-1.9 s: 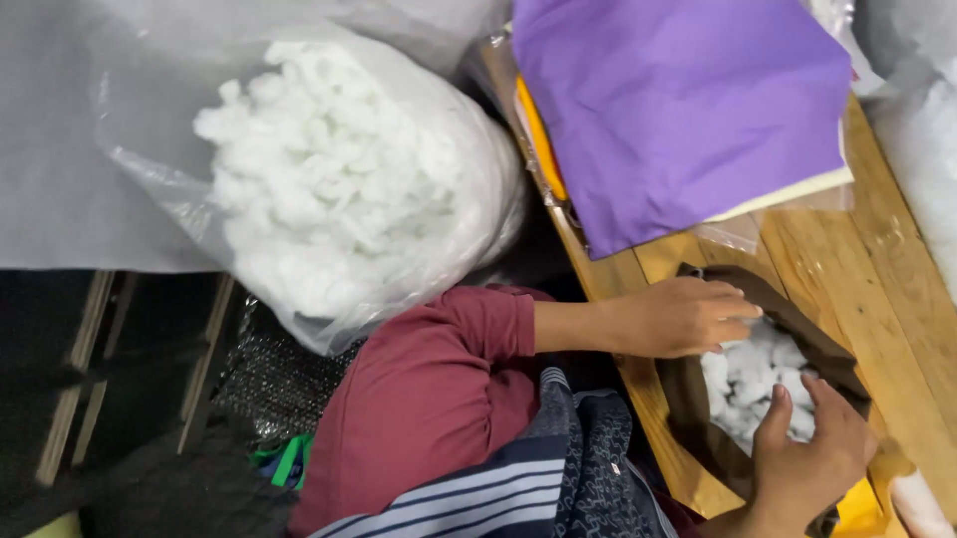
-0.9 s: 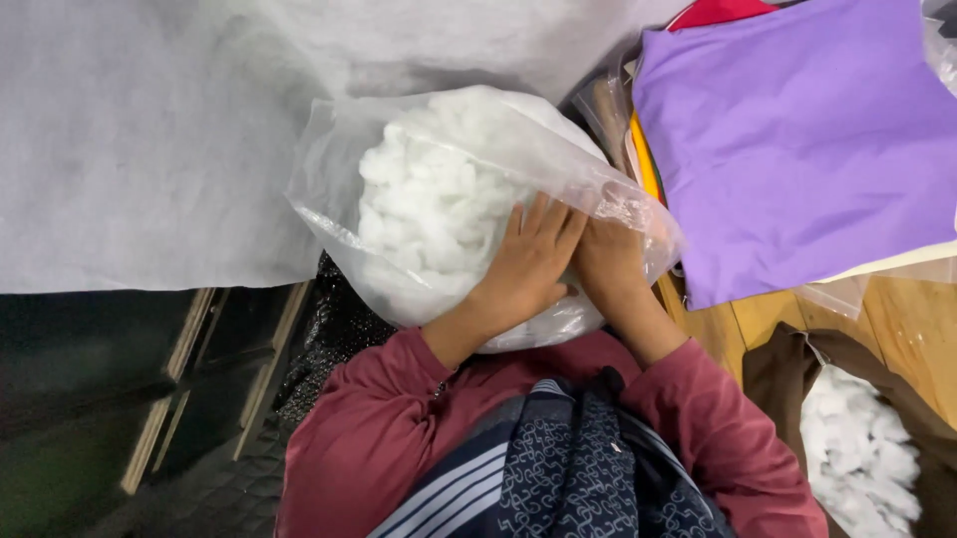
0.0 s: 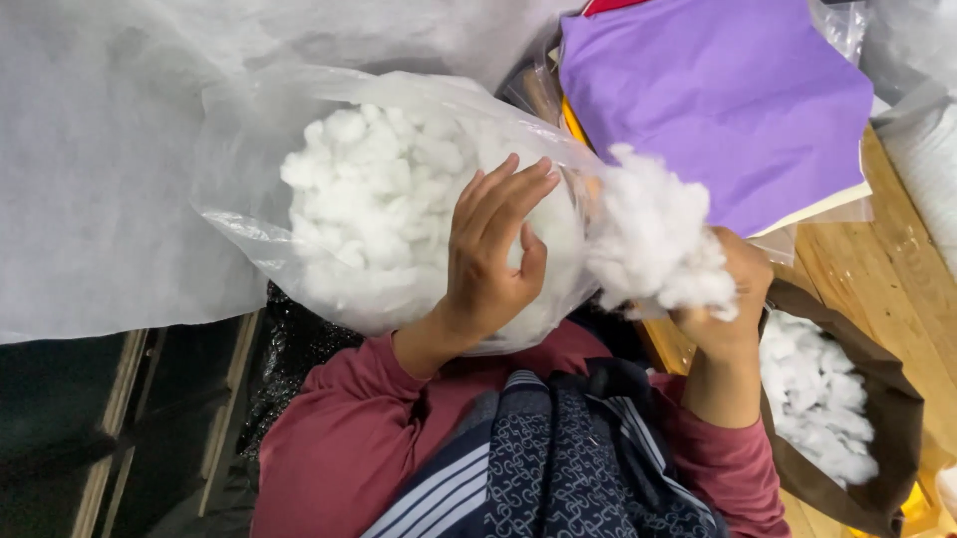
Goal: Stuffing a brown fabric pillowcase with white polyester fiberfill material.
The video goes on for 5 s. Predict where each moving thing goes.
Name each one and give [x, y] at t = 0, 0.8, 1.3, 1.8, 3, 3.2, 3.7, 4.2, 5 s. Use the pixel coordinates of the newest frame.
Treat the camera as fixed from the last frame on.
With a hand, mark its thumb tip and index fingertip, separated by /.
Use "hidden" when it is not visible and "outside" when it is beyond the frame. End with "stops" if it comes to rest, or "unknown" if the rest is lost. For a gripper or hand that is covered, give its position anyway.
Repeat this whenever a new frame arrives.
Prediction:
clump of white fiberfill: [655, 236] outside [910, 416] [868, 359] [894, 348] [884, 352] [878, 388] [891, 321] [831, 325]
left hand: [525, 226]/[555, 177] [953, 446]/outside [904, 411]/[933, 413] [867, 367]/[894, 360] [875, 359]/[925, 348] [867, 359]/[919, 353] [881, 379]/[927, 385] [896, 327]/[914, 317] [852, 332]/[849, 303]
right hand: [644, 281]/[654, 251] [914, 438]/outside [907, 437]/[953, 440] [908, 422]/[925, 406] [853, 405]/[867, 400] [833, 411]/[848, 389] [858, 407]/[864, 404] [831, 368]/[854, 354] [848, 396]/[871, 376]

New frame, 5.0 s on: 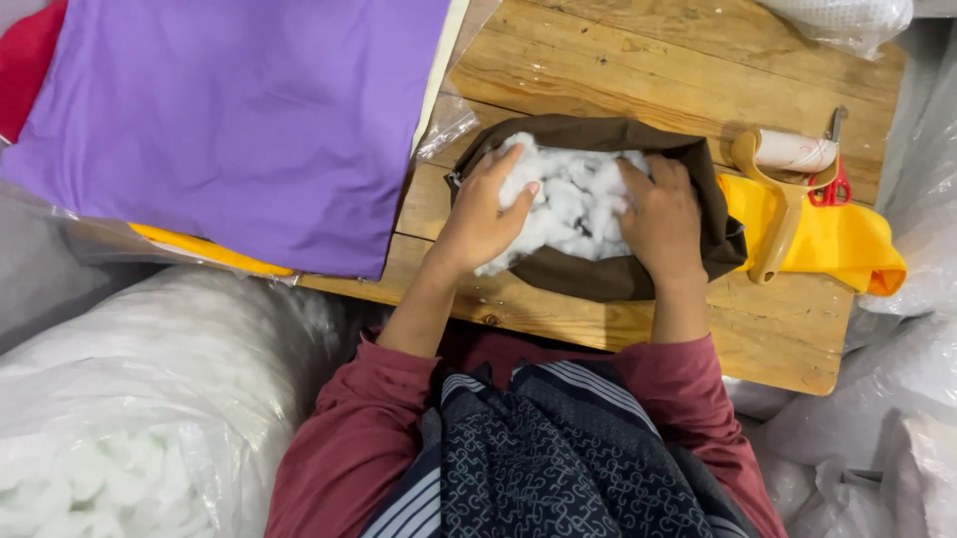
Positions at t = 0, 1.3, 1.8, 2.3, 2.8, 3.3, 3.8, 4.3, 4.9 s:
clump of white fiberfill: [520, 191] [574, 241] [471, 188] [512, 199] [594, 213] [566, 167] [593, 237] [561, 192] [572, 213]
left hand: [534, 188]/[520, 147] [565, 203]/[577, 214] [422, 175]/[454, 167] [482, 204]/[488, 163] [584, 223]/[591, 190] [558, 199]/[578, 155] [601, 239]/[613, 229] [551, 210]/[585, 150] [568, 222]/[592, 194]
right hand: [624, 199]/[621, 165] [614, 258]/[590, 266] [662, 239]/[659, 224] [638, 215]/[639, 193] [651, 262]/[626, 253] [671, 200]/[647, 161] [644, 227]/[629, 220] [588, 262]/[583, 237] [608, 242]/[636, 207]

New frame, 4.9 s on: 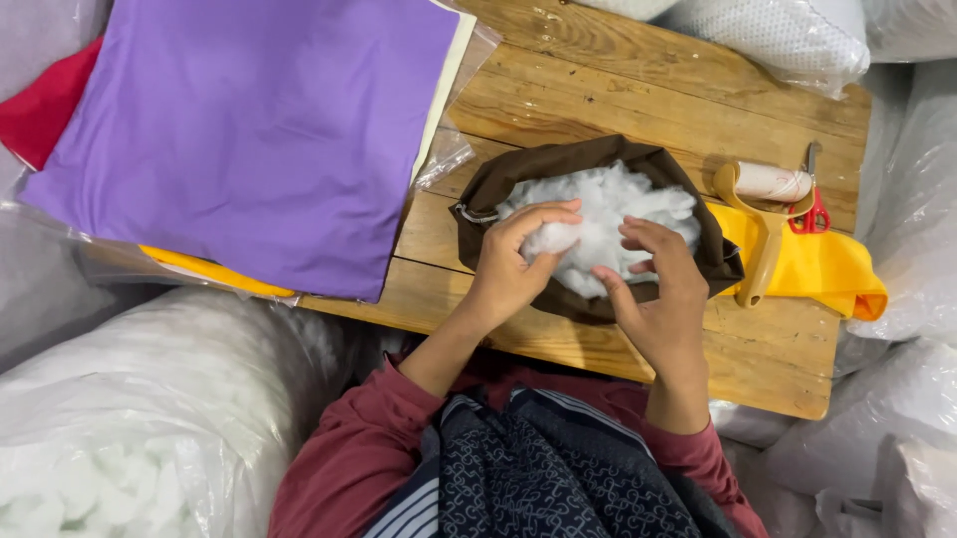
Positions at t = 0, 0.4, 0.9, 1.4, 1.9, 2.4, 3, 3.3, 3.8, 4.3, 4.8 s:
clump of white fiberfill: [562, 236] [528, 230] [524, 235] hidden hidden hidden hidden hidden hidden hidden hidden
left hand: [559, 245]/[580, 219] [541, 233]/[552, 221] [513, 246]/[528, 202] [492, 243]/[509, 226] [537, 214]/[552, 210] [577, 236]/[608, 221] [534, 230]/[562, 204] [549, 227]/[577, 190] [621, 269]/[648, 213] [530, 233]/[566, 167] [574, 253]/[574, 254]
right hand: [597, 263]/[621, 231] [631, 238]/[626, 236] [536, 214]/[530, 185] [547, 216]/[543, 200] [660, 210]/[663, 193] [654, 249]/[658, 229] [643, 273]/[646, 270] [668, 278]/[668, 267] [614, 292]/[617, 286] [703, 260]/[684, 243] [600, 298]/[591, 291]

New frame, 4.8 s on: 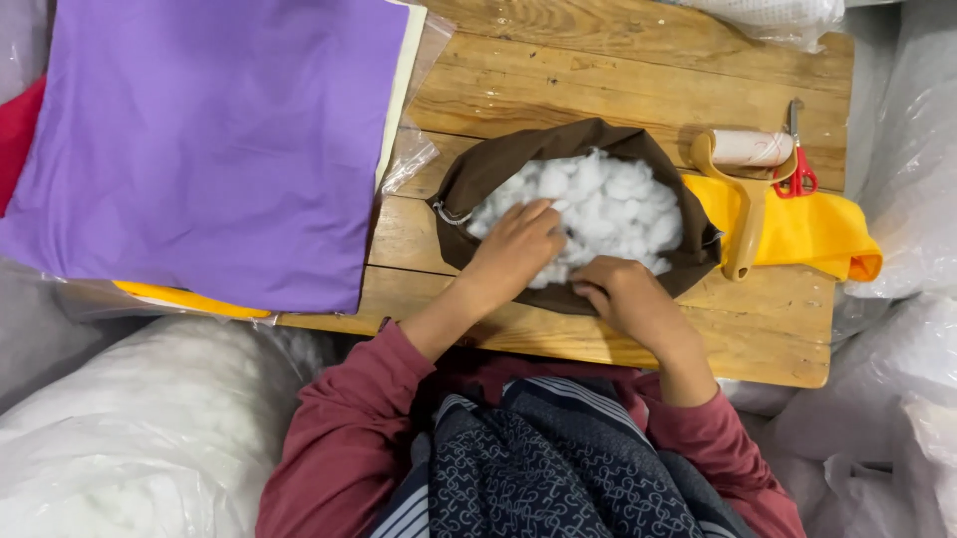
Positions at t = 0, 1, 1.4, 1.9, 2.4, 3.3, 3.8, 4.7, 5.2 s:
left hand: [551, 244]/[551, 246] [556, 218]/[560, 151] [551, 264]/[553, 223] [569, 274]/[569, 261] [524, 262]/[538, 208] [560, 229]/[581, 213] [573, 283]/[564, 226] [445, 419]/[450, 409] outside
right hand: [581, 289]/[571, 282] [591, 209]/[598, 172] [586, 272]/[576, 245] [626, 246]/[618, 242] [579, 261]/[575, 230] [566, 273]/[562, 255] [576, 276]/[576, 254] [542, 282]/[541, 268] outside

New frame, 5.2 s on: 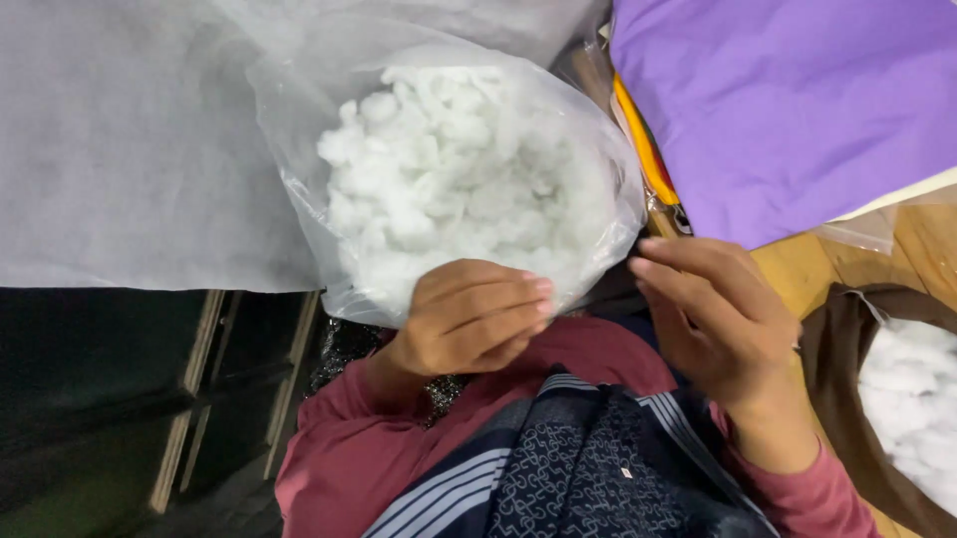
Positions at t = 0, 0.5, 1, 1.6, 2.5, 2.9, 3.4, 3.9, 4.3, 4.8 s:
clump of white fiberfill: hidden hidden hidden [591, 239] [750, 426] [855, 374] outside outside outside outside
left hand: [543, 327]/[549, 309] [485, 233]/[491, 192] [557, 295]/[572, 160] [535, 223]/[551, 197] outside/[780, 379] [877, 425]/[858, 354] outside outside outside outside
right hand: [646, 275]/[637, 268] [506, 240]/[477, 174] [561, 244]/[529, 205] [597, 238]/[635, 257] [696, 349]/[740, 360] [907, 416]/[878, 423] outside outside outside outside

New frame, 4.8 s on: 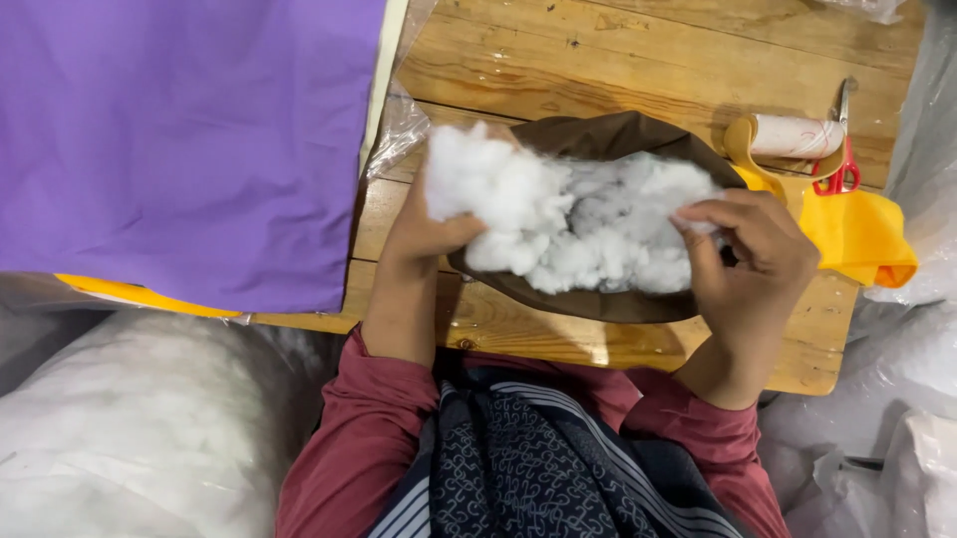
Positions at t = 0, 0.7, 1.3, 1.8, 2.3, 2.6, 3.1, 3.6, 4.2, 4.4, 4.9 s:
brown fabric pillowcase: [603, 218] [603, 218] [603, 218] [603, 218] [599, 199] [654, 212] [659, 239] [621, 275] [618, 261] [624, 265] [620, 313]
clump of white fiberfill: [493, 191] [598, 310] [537, 267] [455, 253] [454, 183] [414, 184] [379, 216] [363, 262] [531, 408] [524, 330] [576, 342]
left hand: [538, 238]/[548, 173] [606, 326]/[625, 264] [544, 278]/[545, 205] [467, 266]/[460, 194] [468, 183]/[462, 156] [435, 181]/[426, 154] [384, 214]/[396, 198] [377, 266]/[366, 228] [488, 410]/[530, 380] [501, 354]/[515, 304] [568, 346]/[595, 271]
right hand: [674, 210]/[681, 215] [618, 305]/[625, 294] [678, 217]/[672, 182] [823, 237]/[812, 221] [745, 242]/[741, 244] [913, 274]/[889, 277] outside/[925, 304] [909, 334]/[917, 343] [646, 281]/[656, 179] [641, 386]/[635, 271] [628, 374]/[610, 355]

